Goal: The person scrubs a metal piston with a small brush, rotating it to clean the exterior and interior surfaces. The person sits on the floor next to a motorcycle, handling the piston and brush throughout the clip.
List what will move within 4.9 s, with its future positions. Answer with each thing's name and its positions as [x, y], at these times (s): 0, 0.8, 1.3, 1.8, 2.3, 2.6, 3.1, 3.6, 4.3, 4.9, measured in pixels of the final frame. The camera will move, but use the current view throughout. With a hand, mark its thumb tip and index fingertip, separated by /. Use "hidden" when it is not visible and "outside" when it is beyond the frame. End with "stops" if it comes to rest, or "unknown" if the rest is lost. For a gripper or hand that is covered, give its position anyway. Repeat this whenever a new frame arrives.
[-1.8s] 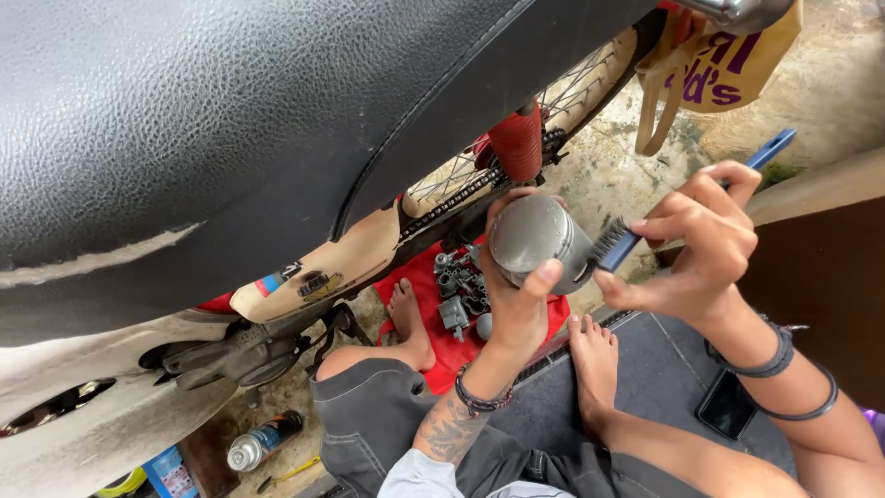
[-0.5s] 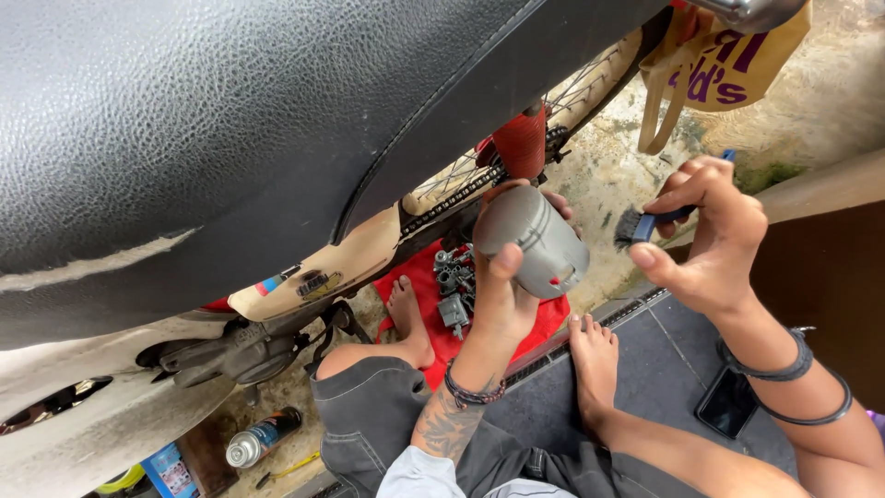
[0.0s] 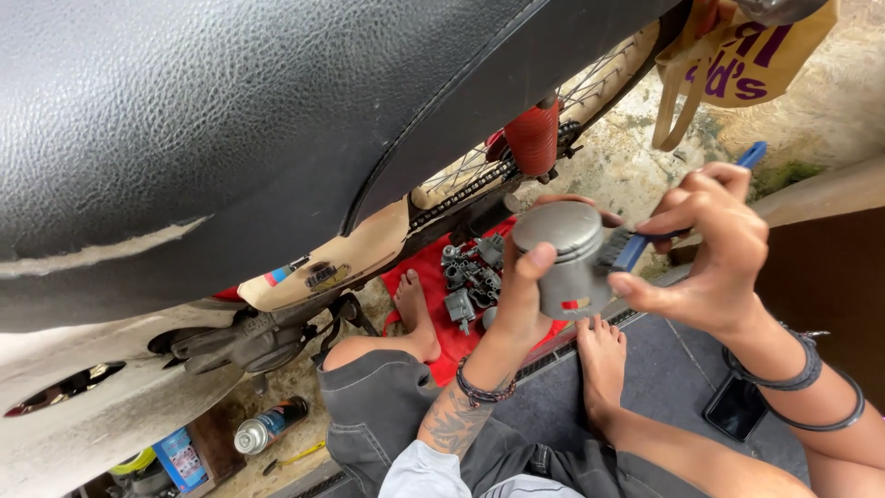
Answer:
metal piston: [564, 259] [573, 266] [574, 269] [549, 256] [563, 255] [569, 253] [557, 254] [565, 251] [544, 252] [548, 258]
small blue brush: [644, 241] [648, 259] [648, 264] [619, 285] [651, 243] [660, 242] [631, 277] [618, 301] [639, 272] [647, 239]
left hand: [556, 248]/[585, 208] [569, 255]/[595, 215] [570, 262]/[600, 221] [545, 246]/[563, 204] [531, 255]/[566, 202] [563, 279]/[559, 202] [569, 299]/[567, 207] [543, 279]/[547, 204] [477, 275]/[530, 201] [464, 255]/[543, 203]
right hand: [616, 280]/[647, 237] [621, 298]/[649, 256] [624, 302]/[654, 257] [592, 327]/[626, 287] [612, 275]/[663, 241] [627, 278]/[669, 240] [590, 325]/[637, 275] [585, 353]/[618, 290] [607, 318]/[647, 271] [622, 272]/[652, 239]

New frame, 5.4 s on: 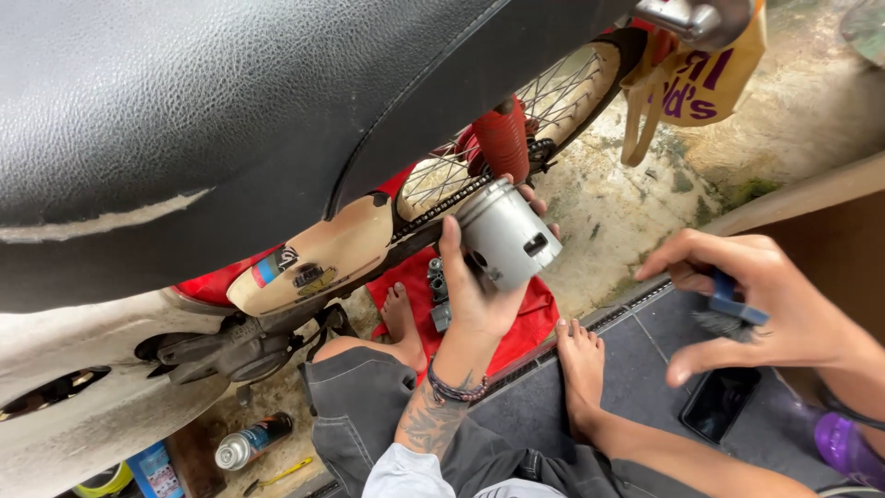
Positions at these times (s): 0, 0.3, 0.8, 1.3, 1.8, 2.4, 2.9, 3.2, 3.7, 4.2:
metal piston: [507, 235] [546, 248] [599, 280] [552, 260] [554, 273] [516, 269] stops
small blue brush: [730, 304] [847, 317] [726, 345] [603, 329] [615, 306] [568, 284] [537, 318] [567, 287] [542, 314] [553, 315]
left hand: [449, 216]/[509, 181] [507, 222]/[559, 191] [579, 244]/[638, 207] [530, 232]/[573, 191] [534, 233]/[584, 201] [494, 227]/[542, 220] [484, 227]/[538, 221] [498, 233]/[549, 229] [483, 229]/[539, 223] [488, 232]/[543, 222]
right hand: [674, 384]/[646, 286] [797, 380]/[826, 247] [726, 369]/[770, 321] [608, 351]/[611, 320] [614, 323]/[623, 293] [562, 288]/[571, 281] [541, 319]/[546, 318] [565, 289]/[573, 288] [542, 315]/[547, 315] [552, 314]/[558, 312]

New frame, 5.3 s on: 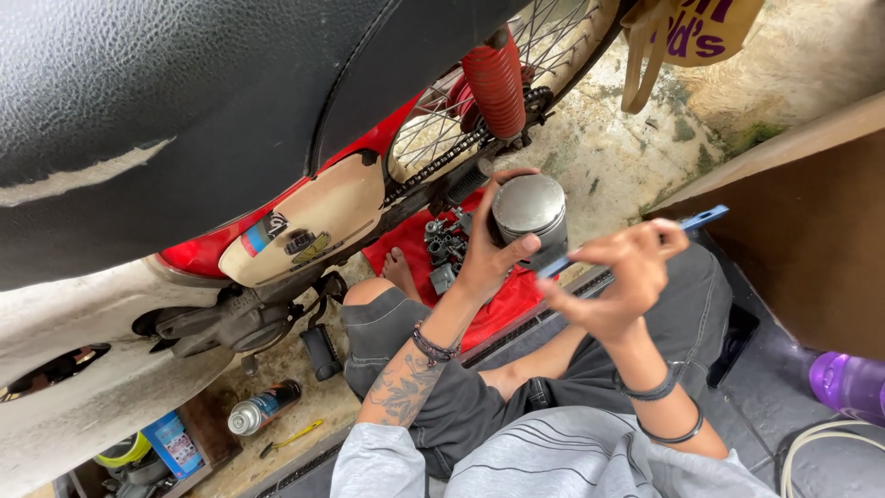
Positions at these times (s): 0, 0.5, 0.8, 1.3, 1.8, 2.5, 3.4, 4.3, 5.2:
metal piston: [530, 219] [525, 223] [518, 228] [528, 230] [527, 234] [517, 228] [526, 229] [536, 239] [668, 285]
small blue brush: [567, 263] [570, 261] [600, 234] [569, 270] [574, 257] [560, 266] [567, 251] [583, 251] [724, 304]
left hand: [540, 245]/[530, 170] [521, 254]/[532, 177] [484, 226]/[543, 179] [509, 215]/[551, 183] [512, 218]/[553, 186] [492, 203]/[540, 182] [509, 202]/[549, 182] [524, 205]/[570, 203] [666, 252]/[704, 241]
right hand: [532, 279]/[575, 261] [544, 285]/[580, 258] [606, 226]/[600, 219] [579, 282]/[588, 251] [581, 268]/[581, 242] [568, 280]/[571, 256] [576, 264]/[578, 239] [583, 256]/[581, 237] [726, 310]/[724, 285]

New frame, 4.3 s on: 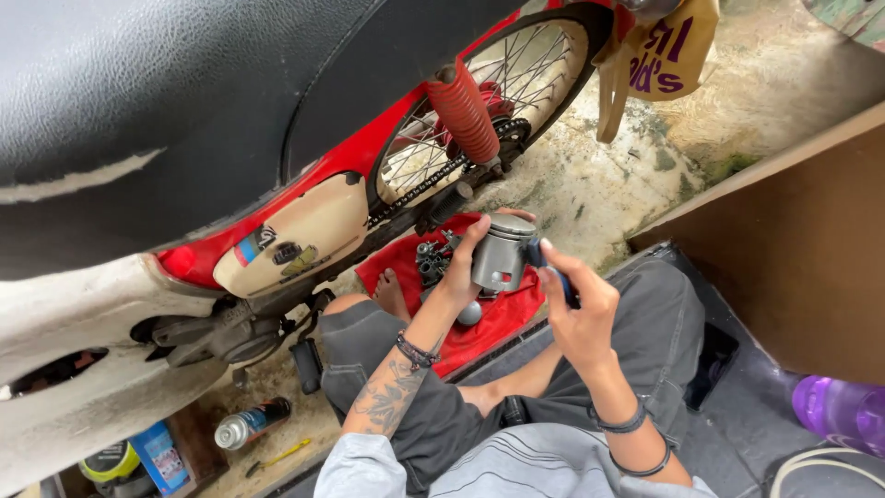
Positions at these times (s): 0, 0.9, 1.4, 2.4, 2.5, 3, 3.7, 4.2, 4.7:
metal piston: [502, 252] [614, 291] [618, 255] [498, 242] [492, 243] [509, 252] [509, 255] [499, 247] [497, 254]
small blue brush: [543, 263] [667, 309] [660, 290] [546, 271] [550, 271] [564, 267] [556, 279] [547, 294] [526, 311]
left hand: [489, 220]/[534, 220] [608, 259]/[647, 251] [610, 221]/[651, 215] [454, 224]/[509, 196] [446, 228]/[499, 198] [503, 250]/[511, 208] [498, 252]/[511, 208] [495, 259]/[488, 207] [492, 270]/[487, 209]
right hand: [544, 268]/[541, 249] [669, 315]/[665, 291] [660, 295]/[657, 276] [557, 284]/[555, 256] [557, 278]/[561, 257] [537, 290]/[572, 263] [527, 306]/[564, 276] [521, 310]/[555, 293] [499, 327]/[530, 306]

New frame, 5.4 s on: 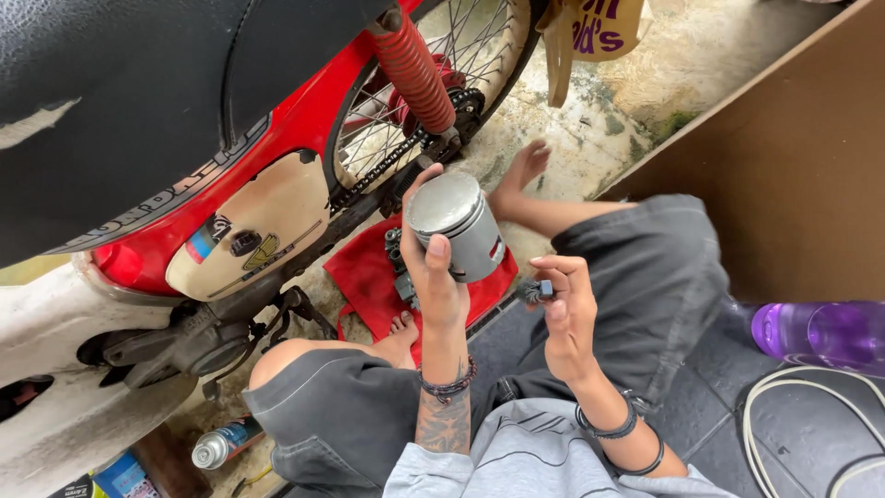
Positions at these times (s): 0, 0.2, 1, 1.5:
metal piston: [458, 227] [470, 227] [505, 225] [530, 237]
small blue brush: [542, 289] [545, 290] [577, 289] [581, 285]
left hand: [435, 239]/[436, 173] [453, 240]/[451, 169] [485, 235]/[485, 166] [511, 238]/[530, 184]
right hand: [560, 305]/[536, 263] [571, 294]/[542, 260] [604, 289]/[577, 249] [578, 316]/[574, 255]

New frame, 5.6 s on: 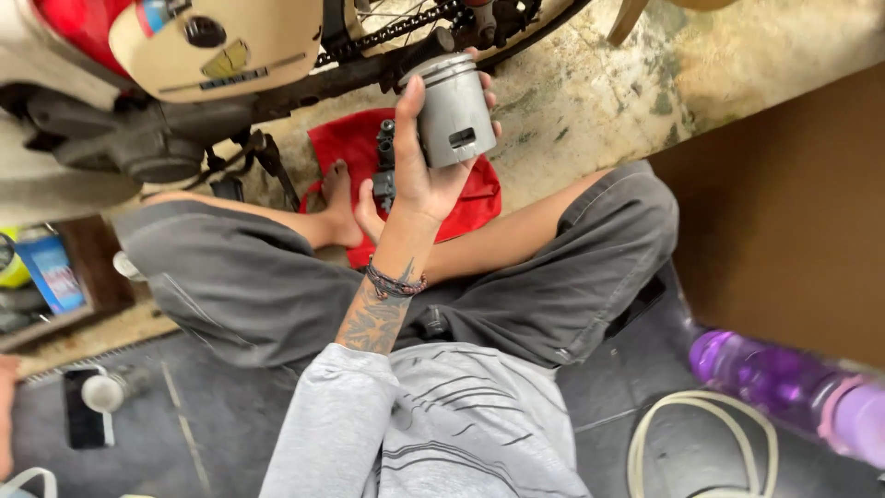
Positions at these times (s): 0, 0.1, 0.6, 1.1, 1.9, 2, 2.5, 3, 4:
metal piston: [451, 111] [423, 101] [312, 116] [307, 138] [299, 109] [308, 109] [385, 18] [425, 39] [415, 35]
small blue brush: hidden hidden [710, 160] [664, 55] [666, 180] [658, 167] outside [477, 30] [468, 7]
dark grey flip-flop: hidden hidden [656, 198] [576, 94] stops
left hand: [419, 83]/[472, 57] [382, 73]/[444, 44] [255, 93]/[319, 61] [256, 114]/[314, 84] [251, 78]/[323, 45] [264, 77]/[337, 47] outside outside/[410, 10] outside
right hand: [854, 375]/[828, 377] [808, 377]/[783, 381] [695, 131]/[667, 160] [656, 65]/[655, 52] [616, 181]/[628, 176] [633, 160]/[646, 154] [565, 17]/outside [491, 27]/[472, 24] [434, 33]/[477, 30]

